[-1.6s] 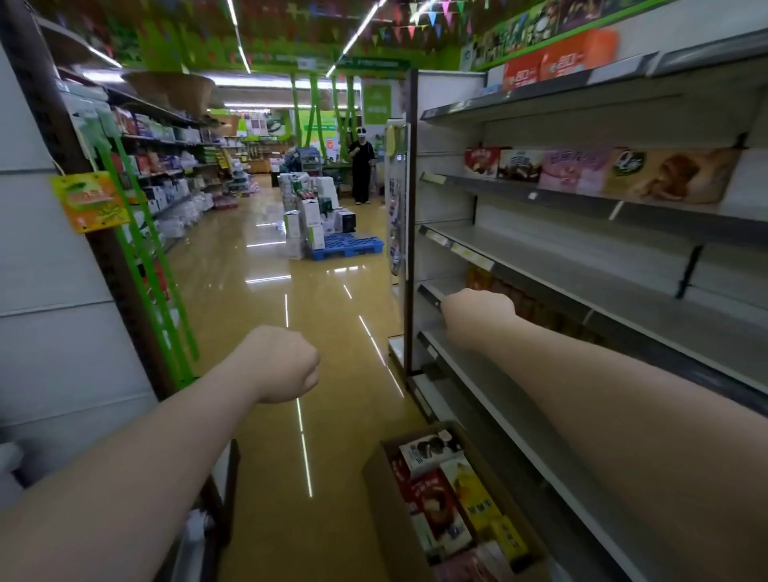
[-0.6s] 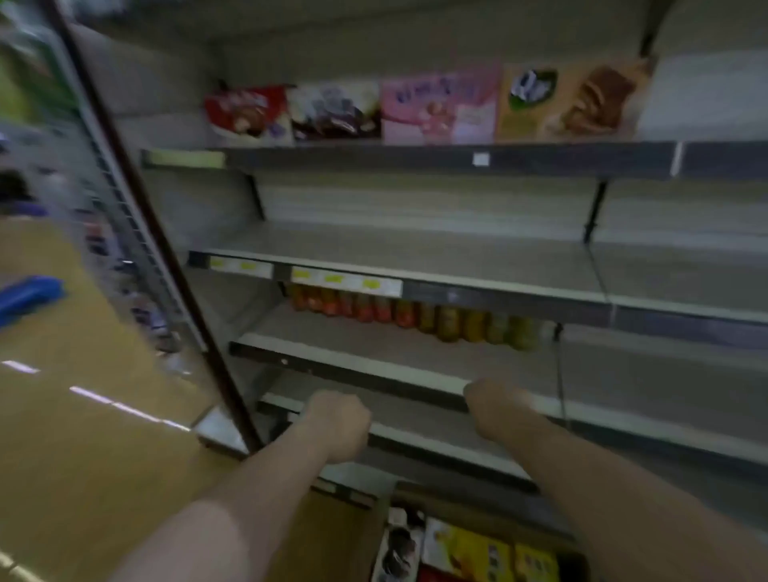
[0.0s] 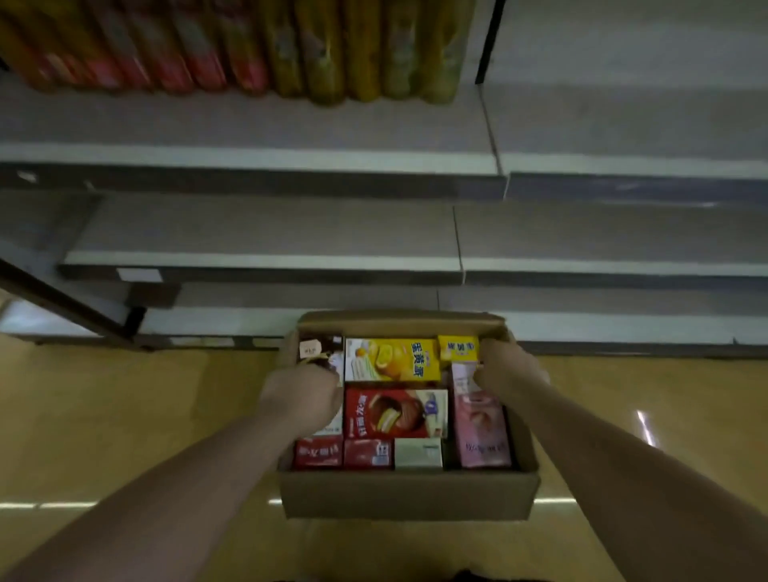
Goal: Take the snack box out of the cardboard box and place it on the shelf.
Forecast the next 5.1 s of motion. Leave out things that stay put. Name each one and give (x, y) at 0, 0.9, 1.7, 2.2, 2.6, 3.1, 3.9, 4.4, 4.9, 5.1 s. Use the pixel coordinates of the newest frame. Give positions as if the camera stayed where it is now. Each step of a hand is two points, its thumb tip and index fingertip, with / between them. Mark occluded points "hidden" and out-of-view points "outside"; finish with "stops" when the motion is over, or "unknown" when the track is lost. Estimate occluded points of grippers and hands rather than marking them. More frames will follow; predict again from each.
cream and brown cocoa pie box: (322, 374) (319, 386) (338, 374) (388, 397) (392, 403) (395, 402) (388, 392) (368, 380) (325, 275) outside
pink strawberry pie box: (480, 416) (480, 416) (480, 416) (477, 418) (470, 417) (470, 419) (473, 386) (448, 373) (448, 297) (516, 134)
left hand: (344, 380)/(329, 392) (337, 416)/(323, 392) (328, 395)/(332, 388) (386, 425)/(374, 404) (391, 429)/(378, 411) (394, 428)/(380, 407) (383, 436)/(373, 392) (369, 425)/(357, 379) (338, 361)/(320, 316) (245, 214)/(253, 176)
right hand: (486, 366)/(483, 361) (358, 415)/(359, 419) (346, 403)/(351, 398) (474, 412)/(502, 415) (477, 413)/(493, 413) (463, 423)/(470, 424) (484, 398)/(491, 366) (462, 387)/(466, 354) (475, 320)/(487, 270) (579, 146)/(592, 58)

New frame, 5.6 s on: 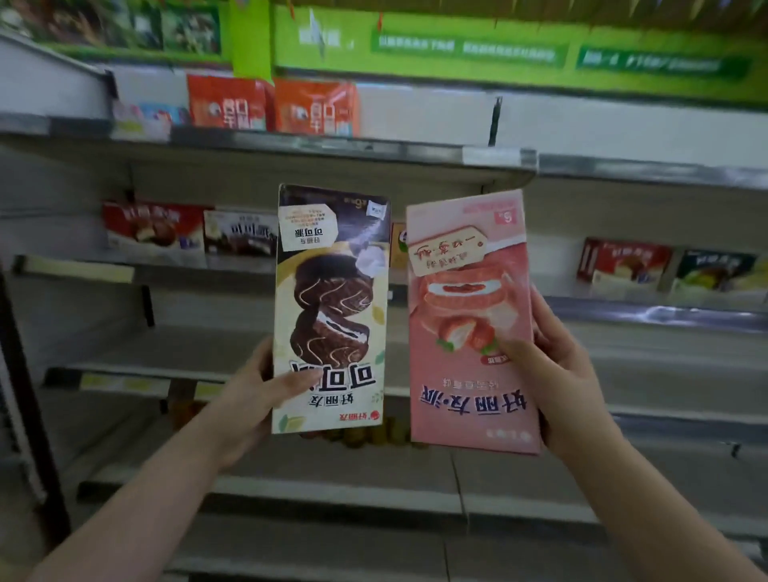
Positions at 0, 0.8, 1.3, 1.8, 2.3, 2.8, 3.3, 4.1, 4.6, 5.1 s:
cream and brown cocoa pie box: (330, 308) (194, 307) (203, 282) (142, 237) (116, 225) stops
pink strawberry pie box: (472, 322) (344, 328) (309, 299) (243, 270) (223, 257) (241, 213) (238, 220) (166, 249) (239, 228) (326, 226)
left hand: (321, 403)/(314, 340) (239, 354)/(229, 336) (234, 302)/(238, 311) (198, 245)/(210, 261) (216, 250)/(246, 273) (239, 267)/(216, 215) (206, 227)/(227, 224) (241, 256)/(257, 205) (236, 241)/(251, 240) (307, 236)/(306, 241)
right hand: (492, 340)/(514, 280) (373, 330)/(409, 275) (348, 293)/(347, 305) (301, 265)/(298, 270) (278, 266)/(290, 273) (375, 215)/(339, 246) (342, 231)/(346, 230) (248, 245)/(244, 200) (330, 261)/(346, 259) (385, 237)/(399, 233)

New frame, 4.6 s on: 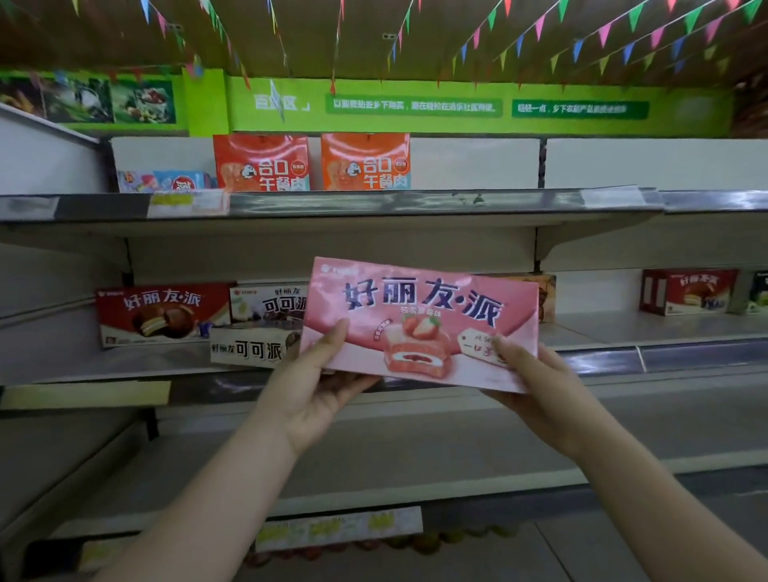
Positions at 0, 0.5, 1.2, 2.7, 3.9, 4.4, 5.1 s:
cream and brown cocoa pie box: (256, 346) (256, 346) (256, 346) (256, 346) (258, 288) (253, 282) (253, 337)
pink strawberry pie box: (420, 324) (450, 303) (415, 318) (395, 310) (413, 310) stops
left hand: (353, 332)/(354, 324) (400, 307)/(391, 311) (369, 320)/(372, 314) (361, 299)/(346, 275) (219, 307)/(214, 296) (184, 284)/(220, 298) (173, 346)/(190, 338)
right hand: (493, 345)/(483, 333) (512, 298)/(513, 289) (457, 322)/(457, 310) (404, 291)/(403, 292) (324, 300)/(329, 273) (322, 296)/(330, 271) (381, 372)/(342, 323)

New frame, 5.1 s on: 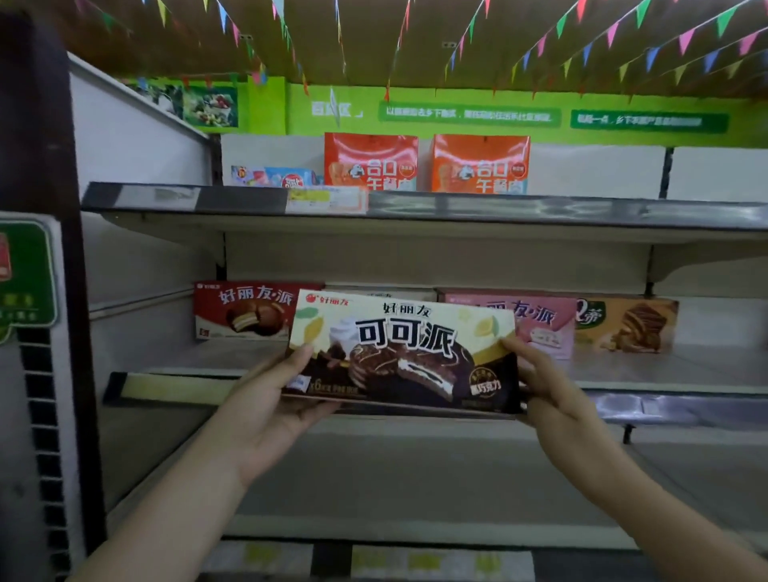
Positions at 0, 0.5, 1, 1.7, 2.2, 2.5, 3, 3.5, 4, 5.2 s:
cream and brown cocoa pie box: (404, 352) (374, 330) (388, 329) (392, 326) (385, 322) (385, 322) (385, 322) hidden hidden hidden
left hand: (314, 353)/(321, 344) (314, 321)/(304, 318) (329, 329)/(331, 320) (333, 324)/(328, 321) (384, 331)/(363, 336) (503, 416)/(495, 403) outside outside outside outside
right hand: (524, 401)/(490, 342) (428, 346)/(432, 281) (435, 331)/(427, 287) (442, 314)/(434, 286) (443, 333)/(445, 299) (558, 410)/(564, 399) outside outside outside outside

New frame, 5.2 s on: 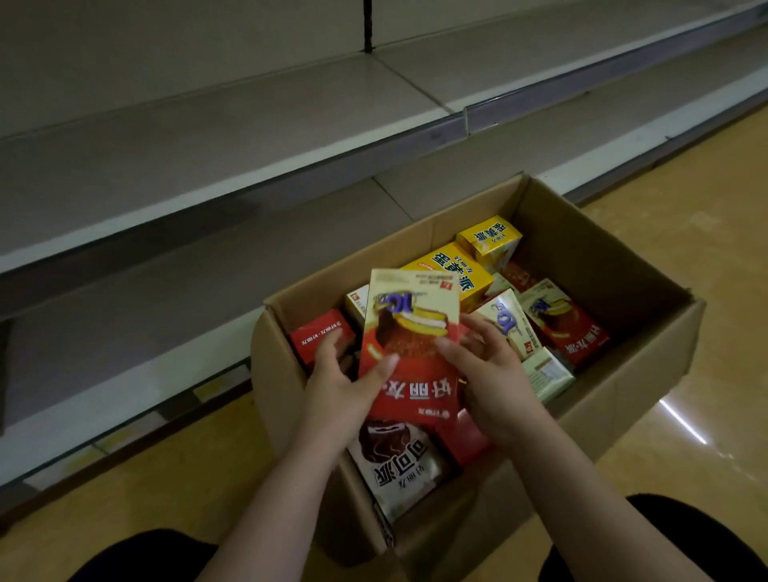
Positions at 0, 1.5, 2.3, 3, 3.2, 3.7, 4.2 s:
small red and cream choco pie box: (410, 346) (339, 329) (327, 275) (337, 268) (325, 262) hidden hidden
large yellow custard pie box: (442, 274) (433, 286) (465, 270) (474, 225) (466, 212) hidden hidden
left hand: (401, 348)/(356, 328) (334, 338)/(327, 345) (319, 288)/(316, 286) (330, 286)/(321, 279) (322, 282)/(311, 278) unknown
right hand: (433, 342)/(450, 318) (389, 291)/(398, 315) (483, 267)/(471, 268) (511, 274)/(498, 247) (509, 259)/(499, 234) unknown

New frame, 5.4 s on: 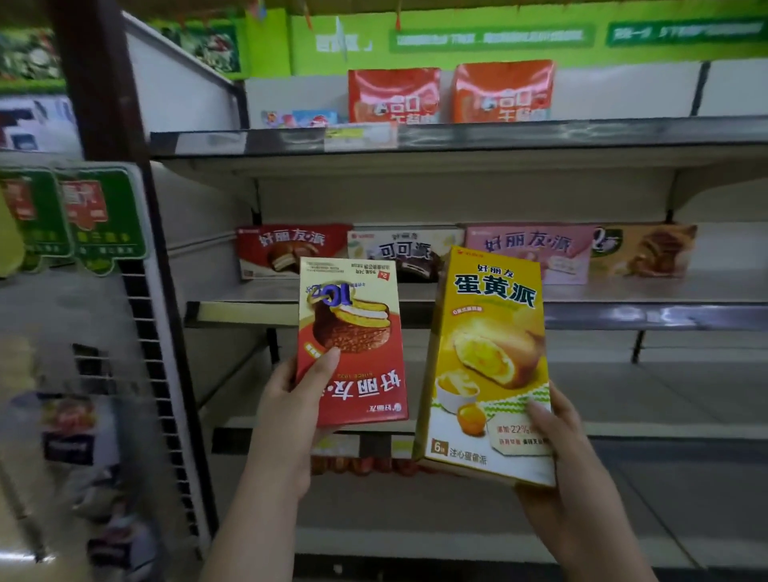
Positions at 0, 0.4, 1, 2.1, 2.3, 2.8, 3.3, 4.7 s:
small red and cream choco pie box: (352, 342) (559, 342) outside outside outside hidden hidden hidden
large yellow custard pie box: (490, 364) outside outside outside outside outside outside outside
left hand: (339, 351)/(330, 343) (558, 371)/(534, 339) outside outside outside outside outside outside
right hand: (524, 408)/(518, 375) outside outside outside outside outside outside outside

